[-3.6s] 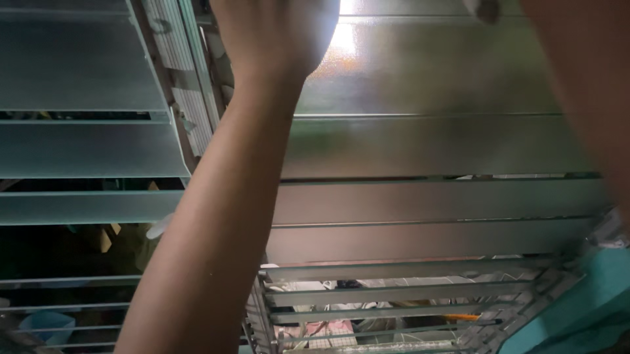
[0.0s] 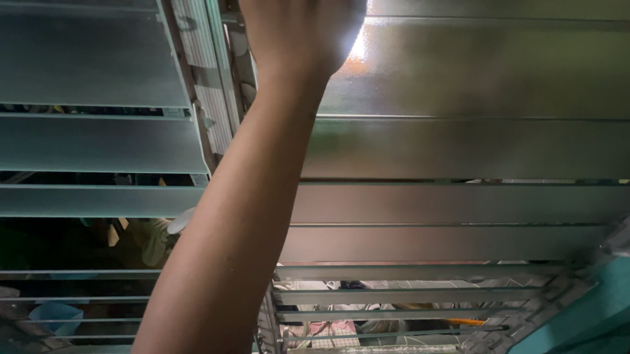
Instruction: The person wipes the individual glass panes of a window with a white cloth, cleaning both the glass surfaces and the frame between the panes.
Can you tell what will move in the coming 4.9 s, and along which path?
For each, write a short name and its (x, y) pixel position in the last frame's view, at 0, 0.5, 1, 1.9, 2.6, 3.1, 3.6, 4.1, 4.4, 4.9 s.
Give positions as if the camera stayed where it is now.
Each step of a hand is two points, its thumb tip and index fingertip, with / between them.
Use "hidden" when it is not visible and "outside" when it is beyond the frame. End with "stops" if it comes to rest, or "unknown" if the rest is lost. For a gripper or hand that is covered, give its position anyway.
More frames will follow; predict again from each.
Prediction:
white cloth: hidden hidden (418, 64) (598, 159) (374, 175) (507, 184) outside outside (622, 227) (413, 218)

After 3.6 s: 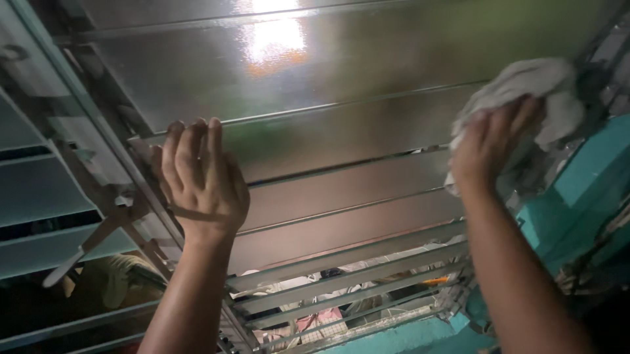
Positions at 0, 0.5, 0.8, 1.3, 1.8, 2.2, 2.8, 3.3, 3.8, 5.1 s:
white cloth: (522, 106) (549, 96) (493, 135) (335, 175) (271, 196) (287, 193) (343, 178) (276, 187) (324, 183) (317, 184)
left hand: (220, 157)/(211, 123) (222, 157)/(210, 124) (250, 201)/(229, 172) (255, 219)/(236, 189) (269, 235)/(232, 204) (265, 230)/(226, 199) (261, 227)/(223, 194) stops
right hand: (482, 116)/(511, 89) (553, 82)/(577, 63) (495, 140)/(510, 107) (300, 209)/(287, 196) (244, 236)/(230, 206) (265, 228)/(260, 212) (312, 209)/(304, 190) (261, 226)/(244, 207) (298, 218)/(283, 203) (287, 221)/(279, 209)

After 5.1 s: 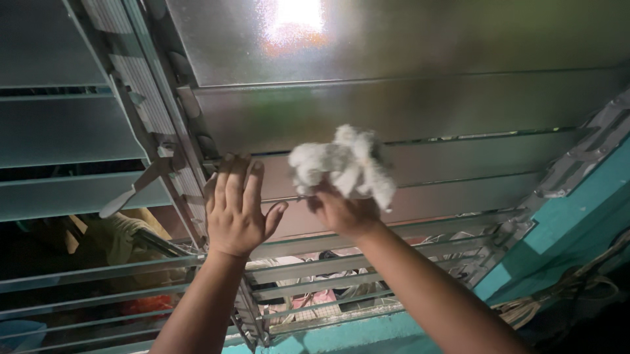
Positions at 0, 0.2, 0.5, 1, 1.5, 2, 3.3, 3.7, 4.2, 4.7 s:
white cloth: (345, 166) (309, 165) (352, 166) (341, 166) (379, 167) (318, 162) (371, 164) (402, 163) (390, 163) (414, 169)
left hand: (283, 199)/(256, 161) (284, 198)/(253, 164) (283, 200)/(255, 161) (284, 200)/(258, 163) (284, 199)/(260, 161) (288, 199)/(261, 163) (325, 189)/(308, 151) stops
right hand: (309, 198)/(303, 185) (282, 204)/(278, 184) (322, 197)/(311, 184) (305, 201)/(296, 181) (339, 190)/(337, 170) (297, 198)/(289, 178) (334, 195)/(328, 182) (361, 195)/(359, 181) (346, 197)/(347, 175) (366, 189)/(372, 167)

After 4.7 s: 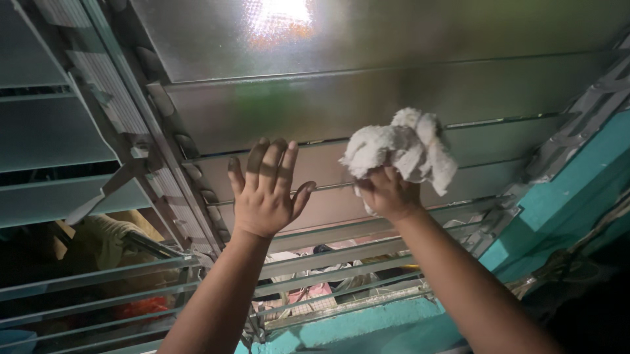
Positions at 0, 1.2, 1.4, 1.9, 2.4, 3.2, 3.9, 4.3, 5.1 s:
white cloth: (402, 151) (486, 140) (522, 135) (412, 166) (483, 169) (475, 173) (438, 186) (487, 172) (495, 172)
right hand: (356, 177)/(358, 154) (466, 121)/(498, 129) (530, 115)/(548, 125) (362, 183)/(379, 159) (473, 148)/(500, 154) (473, 154)/(499, 162) (411, 180)/(447, 177) (486, 145)/(512, 156) (500, 150)/(517, 158)

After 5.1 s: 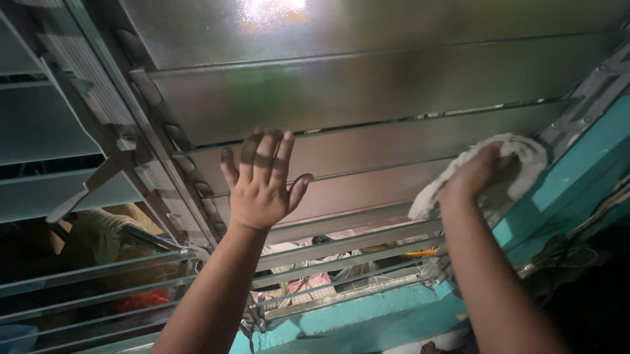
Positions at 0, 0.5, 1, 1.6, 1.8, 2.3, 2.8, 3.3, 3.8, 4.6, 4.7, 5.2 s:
white cloth: (490, 169) (480, 168) (483, 170) (472, 173) (477, 172) (476, 172) (411, 170) (349, 186) (277, 198) (288, 198) (280, 199) (331, 194)
left hand: (308, 173)/(285, 134) (308, 172)/(285, 134) (308, 174)/(285, 135) (308, 173)/(285, 135) (308, 174)/(286, 136) (306, 173)/(284, 135) (307, 175)/(282, 136) (255, 178)/(241, 146) (238, 187)/(228, 151) (270, 203)/(228, 151) (268, 199)/(228, 151) (265, 195)/(226, 151)
right hand: (497, 147)/(513, 156) (483, 146)/(501, 153) (488, 148)/(505, 153) (477, 149)/(493, 157) (481, 148)/(498, 155) (478, 148)/(497, 158) (361, 191)/(373, 169) (323, 226)/(321, 208) (244, 237)/(247, 221) (271, 233)/(265, 213) (262, 236)/(252, 217) (316, 225)/(305, 208)

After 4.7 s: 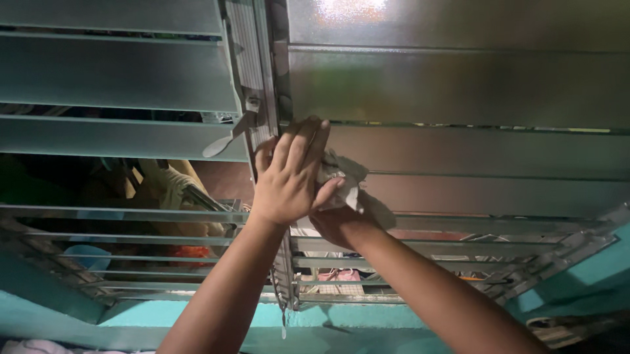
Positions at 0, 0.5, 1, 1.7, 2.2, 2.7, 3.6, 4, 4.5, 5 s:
white cloth: (340, 183) (394, 191) (343, 178) (362, 174) (378, 181) (359, 173) (357, 190) (358, 193) (374, 191) (368, 190)
left hand: (343, 178)/(321, 122) (340, 174)/(318, 122) (343, 175)/(320, 119) (346, 175)/(321, 120) (342, 170)/(322, 121) (343, 175)/(321, 120) (344, 171)/(321, 120) (338, 159)/(322, 118) (330, 158)/(322, 120) (329, 155)/(319, 117)
right hand: (314, 213)/(308, 193) (370, 217)/(364, 197) (319, 207)/(317, 192) (339, 207)/(332, 184) (358, 207)/(358, 186) (339, 206)/(334, 184) (335, 218)/(336, 199) (335, 216)/(335, 197) (351, 212)/(344, 198) (350, 213)/(347, 190)

